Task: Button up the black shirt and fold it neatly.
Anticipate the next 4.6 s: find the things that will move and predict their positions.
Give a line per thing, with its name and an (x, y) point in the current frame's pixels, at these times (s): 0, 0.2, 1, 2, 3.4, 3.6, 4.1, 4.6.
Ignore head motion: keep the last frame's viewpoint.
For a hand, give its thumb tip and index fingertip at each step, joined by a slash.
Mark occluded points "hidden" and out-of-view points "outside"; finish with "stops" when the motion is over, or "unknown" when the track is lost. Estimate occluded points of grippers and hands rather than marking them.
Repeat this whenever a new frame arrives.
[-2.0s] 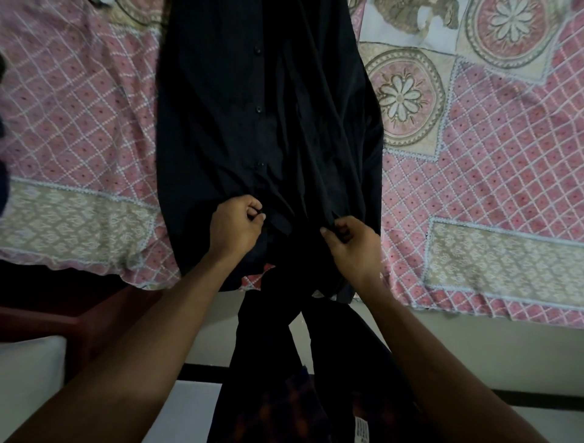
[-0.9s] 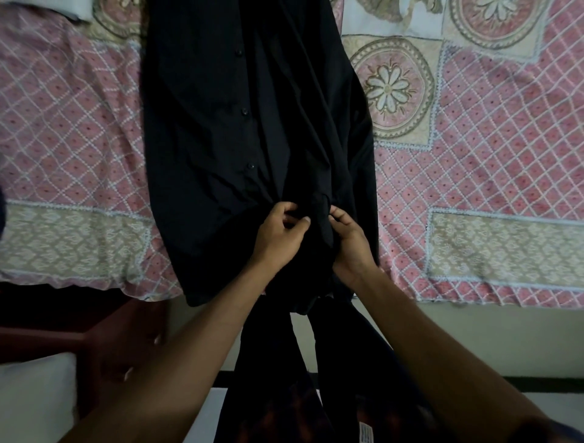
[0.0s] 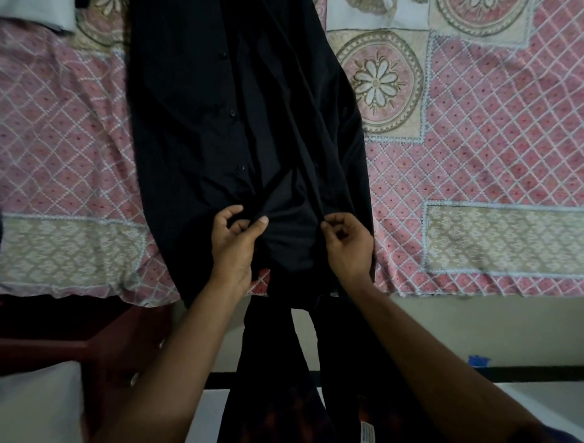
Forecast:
black button-up shirt: (248, 128) (248, 130) (247, 122) (258, 98) (248, 133) (248, 133) (246, 138) (248, 139)
left hand: (267, 220)/(247, 207) (300, 261)/(300, 247) (268, 236)/(272, 235) (369, 116)/(396, 123) (253, 208)/(254, 211) (264, 217)/(259, 222) (259, 239)/(258, 232) (244, 232)/(253, 228)
right hand: (325, 225)/(325, 221) (330, 224)/(328, 218) (264, 236)/(260, 224) (409, 123)/(404, 115) (281, 232)/(275, 223) (286, 243)/(279, 234) (264, 239)/(265, 238) (259, 243)/(264, 243)

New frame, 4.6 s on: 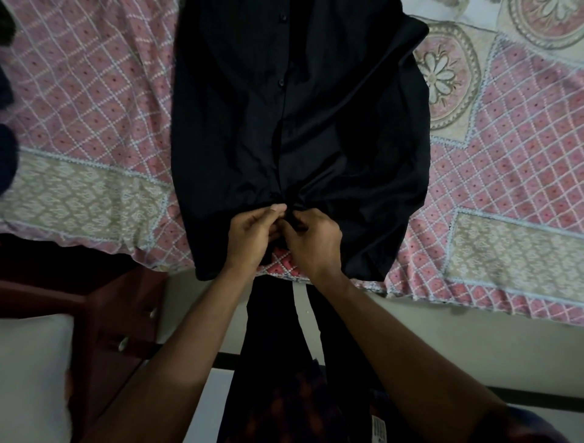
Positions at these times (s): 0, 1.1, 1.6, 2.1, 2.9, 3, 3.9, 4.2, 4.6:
left hand: (275, 207)/(284, 205) (250, 229)/(247, 223) (258, 253)/(261, 242) (248, 218)/(245, 210) (313, 256)/(305, 240) (307, 269)/(298, 257) (271, 202)/(269, 200) (275, 197)/(272, 199) (277, 203)/(273, 207)
right hand: (287, 221)/(291, 223) (282, 222)/(282, 223) (317, 214)/(315, 219) (350, 146)/(352, 152) (298, 199)/(300, 200) (292, 217)/(294, 218) (276, 205)/(278, 210) (284, 205)/(282, 210) (286, 208)/(284, 211)

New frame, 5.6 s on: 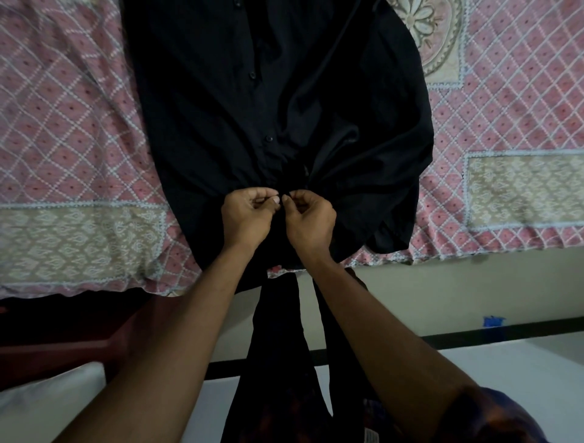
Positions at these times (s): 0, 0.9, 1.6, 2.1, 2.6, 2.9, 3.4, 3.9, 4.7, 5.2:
left hand: (276, 199)/(277, 194) (273, 198)/(274, 190) (271, 192)/(270, 189) (268, 192)/(266, 185) (269, 194)/(266, 190) (267, 197)/(266, 195) stops

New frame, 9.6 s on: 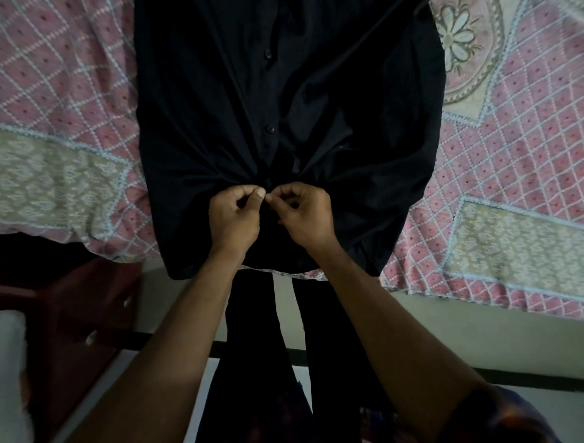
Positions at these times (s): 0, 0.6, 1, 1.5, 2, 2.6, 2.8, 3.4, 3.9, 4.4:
left hand: (260, 187)/(264, 187) (256, 189)/(260, 185) (256, 188)/(258, 186) (255, 195)/(256, 195) (252, 193)/(256, 198) (253, 194)/(259, 194) (251, 192)/(255, 196) (257, 192)/(258, 191) (261, 192)/(259, 191) (257, 190)/(261, 187)

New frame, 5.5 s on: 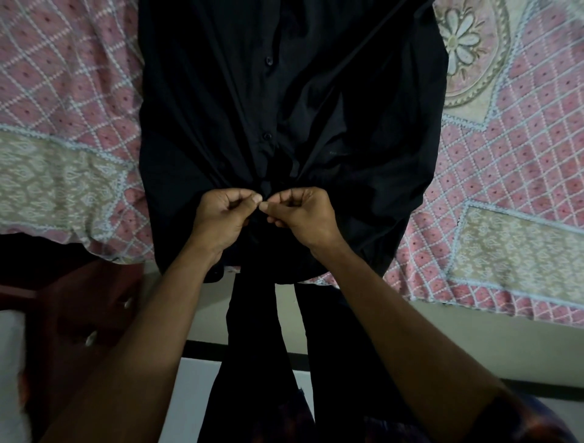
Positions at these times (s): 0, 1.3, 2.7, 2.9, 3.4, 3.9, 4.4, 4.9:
left hand: (258, 196)/(263, 196) (256, 245)/(231, 251) (250, 151)/(251, 153) (254, 159)/(253, 155) (255, 157)/(253, 155) (257, 153)/(257, 156) (256, 151)/(256, 156) (258, 147)/(263, 151)
right hand: (262, 204)/(266, 208) (273, 233)/(279, 236) (270, 175)/(276, 190) (271, 161)/(275, 174) (263, 164)/(268, 169) (263, 159)/(268, 163) (265, 160)/(264, 163) (269, 163)/(264, 164)

